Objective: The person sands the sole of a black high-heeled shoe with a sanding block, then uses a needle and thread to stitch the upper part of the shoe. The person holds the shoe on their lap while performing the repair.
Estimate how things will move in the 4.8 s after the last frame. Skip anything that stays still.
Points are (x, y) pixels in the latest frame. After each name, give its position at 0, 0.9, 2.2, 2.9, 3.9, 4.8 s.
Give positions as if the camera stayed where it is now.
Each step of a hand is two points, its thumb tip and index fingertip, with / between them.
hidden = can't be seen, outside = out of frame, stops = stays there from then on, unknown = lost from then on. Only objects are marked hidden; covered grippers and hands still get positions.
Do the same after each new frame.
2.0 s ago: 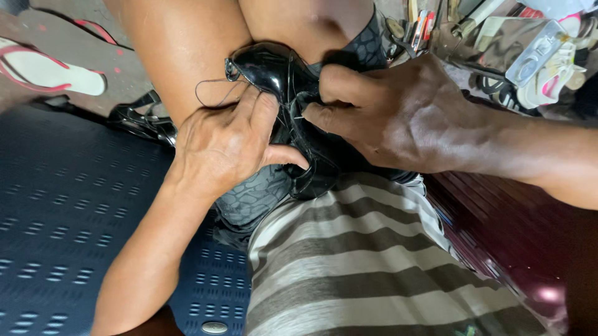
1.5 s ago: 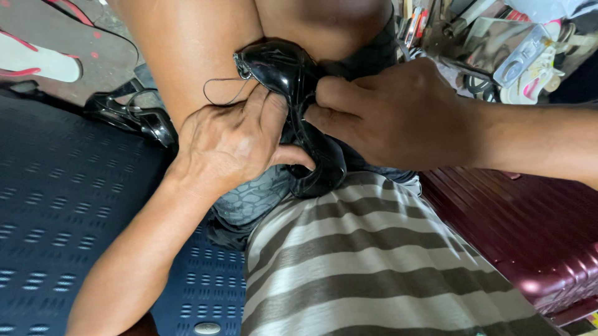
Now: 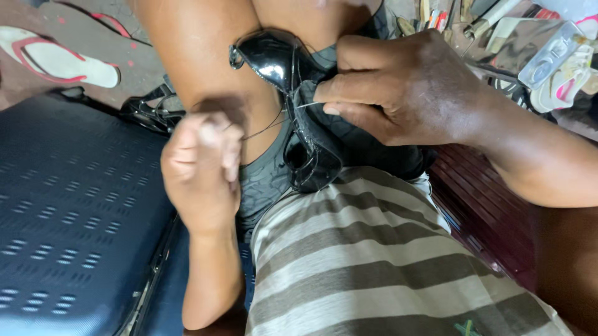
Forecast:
black patent high-heeled shoe: (297, 107) (296, 107) (290, 107) (308, 90) (290, 90) (306, 107)
wooden-handled stitching awl: (316, 104) (312, 103) (334, 88) (370, 98) (342, 109) (357, 115)
black thread: (262, 131) (217, 114) (279, 116) (326, 113) (309, 126) (306, 135)
left hand: (208, 127)/(222, 128) (278, 120)/(275, 118) (275, 123)/(267, 116) (321, 116)/(317, 105) (311, 132)/(299, 68) (319, 142)/(257, 56)
right hand: (336, 112)/(325, 96) (336, 105)/(331, 100) (315, 115)/(358, 57) (348, 131)/(397, 87) (327, 128)/(326, 117) (382, 94)/(380, 64)

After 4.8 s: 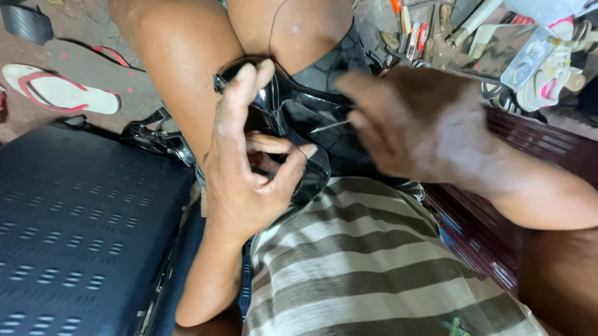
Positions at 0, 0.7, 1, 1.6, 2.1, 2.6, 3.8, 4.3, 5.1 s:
black patent high-heeled shoe: (288, 119) (271, 128) (277, 123) (286, 123) (292, 117) (289, 118) (292, 121) (284, 129) (283, 135)
wooden-handled stitching awl: (341, 123) (308, 121) (305, 126) (381, 96) (305, 86) (379, 56) (483, 145) (481, 229) (368, 130)
black thread: (294, 145) (278, 88) (256, 147) (277, 92) (256, 122) (261, 117) (230, 109) (200, 103) (200, 103)
left hand: (305, 151)/(239, 75) (265, 138)/(257, 135) (230, 143)/(207, 182) (273, 136)/(261, 133) (248, 134)/(239, 163) (266, 139)/(251, 128) (308, 150)/(257, 112) (280, 146)/(261, 131) (292, 153)/(264, 131)
right hand: (363, 103)/(359, 75) (291, 144)/(284, 96) (280, 153)/(279, 96) (333, 84)/(306, 36) (325, 83)/(334, 75) (364, 86)/(372, 104) (451, 161)/(462, 171) (477, 242)/(485, 237) (377, 132)/(368, 124)

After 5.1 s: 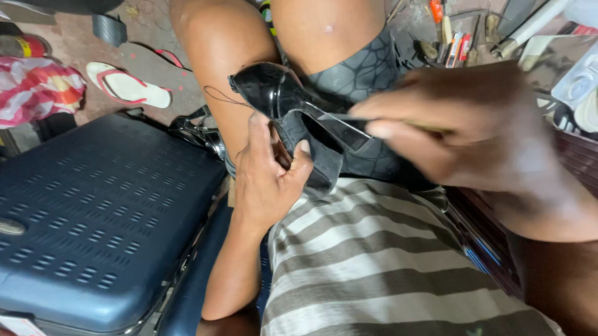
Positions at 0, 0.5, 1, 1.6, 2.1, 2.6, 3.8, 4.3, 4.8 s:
black patent high-heeled shoe: (294, 123) (294, 118) (297, 113) (296, 113) (291, 111) (289, 109) (295, 111) (296, 110) (289, 113)
wooden-handled stitching awl: (374, 119) (307, 118) (306, 106) (303, 106) (301, 106) (299, 106) (305, 101) (302, 103) (297, 107)
black thread: (222, 96) (222, 96) (222, 96) (222, 96) (222, 96) (240, 97) (221, 117) (222, 117) (214, 119)
left hand: (304, 144)/(278, 121) (307, 138)/(277, 109) (308, 131)/(276, 94) (300, 147)/(270, 99) (299, 149)/(264, 104) (254, 140)/(242, 141) (264, 112)/(276, 106) (279, 120)/(277, 117) (278, 120)/(275, 117)
right hand: (383, 121)/(375, 113) (326, 125)/(321, 115) (330, 116)/(319, 102) (349, 111)/(312, 100) (315, 112)/(311, 103) (322, 113)/(313, 102) (326, 108)/(315, 97) (322, 105)/(318, 101) (320, 111)/(324, 97)

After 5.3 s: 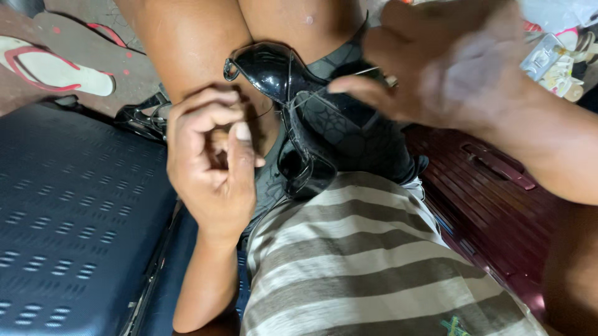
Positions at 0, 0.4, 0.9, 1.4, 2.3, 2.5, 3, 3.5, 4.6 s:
black patent high-heeled shoe: (293, 114) (302, 100) (296, 108) (290, 113) (293, 119) (298, 114) (299, 108) (303, 119) (290, 115)
wooden-handled stitching awl: (376, 73) (367, 101) (312, 146) (316, 166) (342, 141) (349, 130) (309, 136) hidden (328, 97)
black thread: (280, 107) (335, 112) (293, 115) (273, 127) (292, 136) (309, 136) (296, 132) (310, 148) (269, 116)
left hand: (247, 121)/(242, 115) (322, 128)/(309, 105) (270, 121)/(261, 119) (233, 123)/(233, 105) (251, 126)/(254, 107) (301, 136)/(298, 96) (309, 130)/(289, 76) (310, 140)/(270, 74) (256, 120)/(253, 121)
right hand: (350, 101)/(395, 65) (342, 122)/(405, 93) (302, 152)/(319, 111) (312, 148)/(322, 145) (320, 149)/(325, 148) (326, 138)/(333, 139) (304, 130)/(308, 119) (466, 28)/(478, 10) (304, 134)/(302, 74)

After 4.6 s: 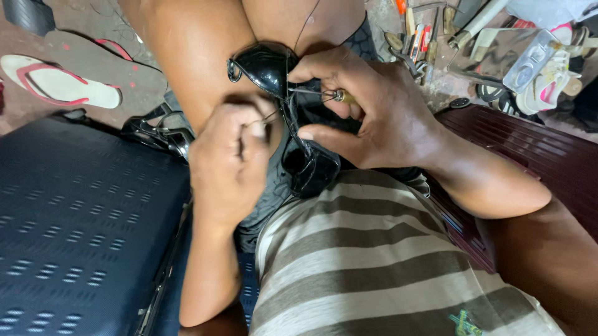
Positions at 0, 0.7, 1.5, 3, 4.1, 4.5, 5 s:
black patent high-heeled shoe: (292, 114) (299, 114) (305, 109) (305, 109) (285, 135) (292, 128) (299, 121)
wooden-handled stitching awl: (329, 94) (322, 108) (343, 57) (382, 32) (412, 48) (349, 126) (311, 124)
black thread: (271, 114) (240, 131) (270, 124) (257, 123) (232, 118) stops
left hand: (258, 119)/(255, 121) (210, 121)/(198, 138) (247, 118)/(242, 151) (198, 106)/(184, 111) (280, 166)/(275, 126) (297, 155)/(268, 120) (305, 146)/(273, 105)
right hand: (306, 132)/(302, 72) (323, 135)/(310, 57) (339, 66)/(355, 59) (371, 41)/(372, 68) (429, 63)/(426, 54) (380, 116)/(369, 114) (332, 128)/(324, 117)

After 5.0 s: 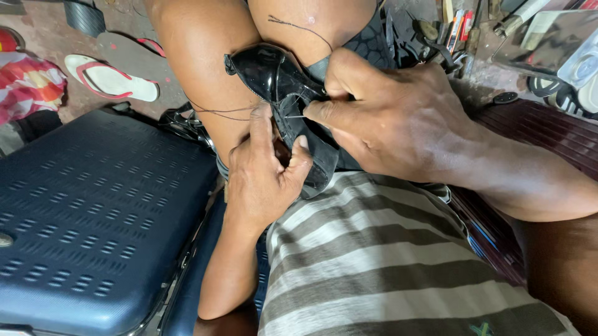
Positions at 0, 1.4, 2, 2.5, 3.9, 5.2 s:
wooden-handled stitching awl: (299, 117) (300, 110) (300, 108) (294, 112) (311, 104) (308, 107)
black thread: (229, 113) (229, 113) (229, 113) (229, 113) (251, 121) (281, 112)
left hand: (303, 139)/(270, 99) (303, 154)/(276, 96) (307, 156)/(274, 78) (303, 155)/(271, 85) (199, 144)/(213, 149) (269, 124)/(275, 112)
right hand: (320, 121)/(312, 109) (337, 110)/(307, 95) (335, 107)/(309, 97) (322, 110)/(300, 94) (328, 115)/(322, 99) (327, 117)/(321, 102)

